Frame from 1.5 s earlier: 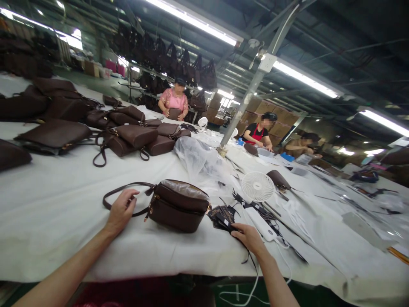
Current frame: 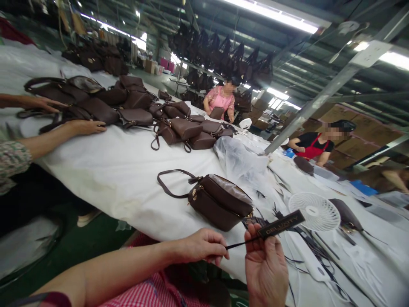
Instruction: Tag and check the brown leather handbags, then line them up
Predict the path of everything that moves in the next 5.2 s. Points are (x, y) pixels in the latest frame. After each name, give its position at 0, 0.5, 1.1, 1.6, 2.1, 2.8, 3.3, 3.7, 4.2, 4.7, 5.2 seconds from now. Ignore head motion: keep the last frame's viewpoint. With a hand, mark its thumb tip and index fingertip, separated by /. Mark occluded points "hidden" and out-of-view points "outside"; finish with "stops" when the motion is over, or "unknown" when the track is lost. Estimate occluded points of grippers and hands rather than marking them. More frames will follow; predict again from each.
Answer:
brown leather handbag with strap: (220, 202) (220, 202) (218, 204) (212, 204) (216, 205) (212, 207) (209, 206) stops
black hang tag with string: (281, 225) (248, 224) (211, 223) (222, 205) (214, 200) (208, 195) stops
left hand: (228, 254)/(228, 260) (201, 249)/(201, 248) (195, 189)/(198, 194) (198, 187)/(203, 182) (198, 186)/(201, 182) (193, 179)/(194, 181) (190, 174)/(191, 175) (196, 176)/(194, 173) stops

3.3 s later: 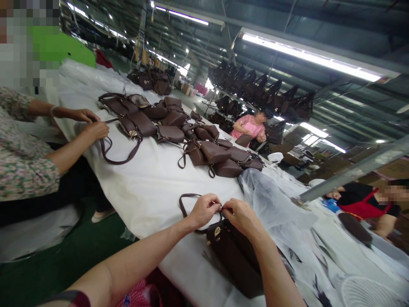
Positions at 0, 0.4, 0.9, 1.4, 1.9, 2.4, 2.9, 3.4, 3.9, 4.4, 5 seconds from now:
brown leather handbag with strap: (239, 258) (240, 257) (239, 257) (240, 257) (239, 258) (240, 257) (249, 258) (250, 257) (243, 253) stops
black hang tag with string: (233, 237) (234, 237) (233, 237) (234, 238) (234, 239) (234, 238) (233, 240) (228, 246) (233, 205) (216, 201) (211, 202)
left hand: (219, 207)/(221, 209) (226, 212)/(223, 207) (224, 211)/(223, 208) (224, 211)/(223, 209) (223, 213)/(222, 211) (224, 213)/(222, 209) (225, 215)/(225, 212) (223, 213)/(218, 216) (214, 205)/(217, 196) (213, 193)/(217, 192) (218, 212)/(222, 204)
right hand: (225, 208)/(223, 213) (228, 209)/(224, 213) (228, 209)/(224, 214) (228, 208)/(223, 213) (230, 210)/(226, 215) (230, 209)/(227, 213) (242, 226)/(229, 226) (234, 238)/(225, 235) (234, 203)/(230, 203) (218, 199)/(214, 202) (215, 206)/(216, 209)

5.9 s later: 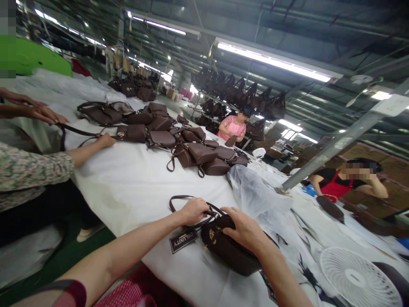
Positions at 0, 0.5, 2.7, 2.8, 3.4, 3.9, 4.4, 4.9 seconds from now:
brown leather handbag with strap: (233, 244) (239, 245) (254, 274) (253, 273) (227, 242) (228, 237) (222, 238) (235, 252)
black hang tag with string: (183, 240) (189, 227) (187, 237) (187, 236) (183, 230) (183, 227) (179, 226) (182, 232)
left hand: (206, 213)/(209, 214) (227, 189)/(236, 195) (274, 202)/(262, 204) (273, 193)/(265, 200) (240, 157)/(237, 164) (243, 171)/(239, 170) (209, 166)/(203, 175) (248, 205)/(247, 211)
right hand: (228, 229)/(221, 214) (228, 215)/(229, 197) unknown

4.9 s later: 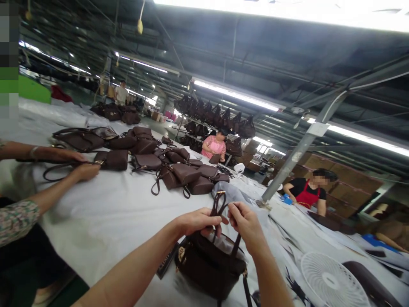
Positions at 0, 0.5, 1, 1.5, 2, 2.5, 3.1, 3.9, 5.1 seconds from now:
brown leather handbag with strap: (211, 265) (210, 261) (210, 264) (211, 265) (216, 258) (223, 255) (225, 254) (221, 258) (205, 260)
black hang tag with string: (167, 261) (166, 258) (168, 260) (165, 266) (173, 261) (186, 258) (189, 256) (179, 259) (161, 261)
white paper strip: hidden hidden hidden hidden hidden hidden hidden (243, 301) (229, 246)
left hand: (227, 223)/(228, 229) (209, 200)/(201, 208) (204, 191)/(203, 200) (231, 228)/(228, 228) (218, 217)/(210, 219) (218, 217)/(208, 217) (215, 215)/(208, 217) (216, 218)/(207, 218) (216, 221)/(207, 220)
right hand: (226, 203)/(227, 212) (241, 225)/(241, 237) (218, 232)/(220, 226) (227, 222)/(226, 227) (290, 271)/(284, 274) outside unknown

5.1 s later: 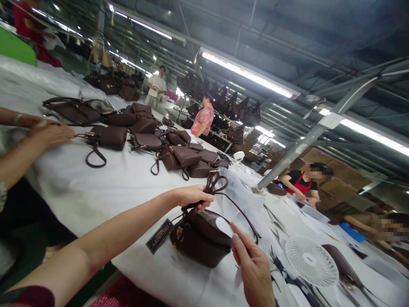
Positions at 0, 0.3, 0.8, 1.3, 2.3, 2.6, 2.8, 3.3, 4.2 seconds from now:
brown leather handbag with strap: (202, 238) (199, 242) (196, 237) (195, 240) (197, 227) (202, 241) (205, 245) (207, 243) (208, 241)
black hang tag with string: (159, 236) (157, 239) (157, 245) (158, 244) hidden hidden hidden hidden (161, 243)
white paper strip: (225, 227) (218, 210) (218, 230) (218, 213) (227, 213) (229, 214) (220, 213) (223, 217) (226, 202)
left hand: (215, 204)/(206, 202) (218, 207)/(214, 208) (219, 215)/(220, 216) (222, 205)/(226, 206) (214, 204)/(218, 210) (216, 206)/(222, 206) (217, 205)/(220, 205) (216, 211)/(221, 212) (219, 218)/(226, 207)
right hand: (233, 237)/(232, 227) (220, 209)/(219, 207) (222, 203)/(222, 205) (227, 199)/(224, 209) unknown

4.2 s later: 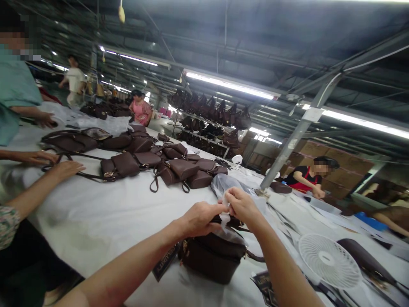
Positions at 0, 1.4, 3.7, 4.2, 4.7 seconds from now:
white paper strip: (226, 210) hidden (222, 236) (221, 231) hidden
left hand: (221, 227)/(227, 215) (213, 221)/(219, 225) (213, 252)/(214, 258) (210, 240)/(217, 251) (214, 247)/(221, 254)

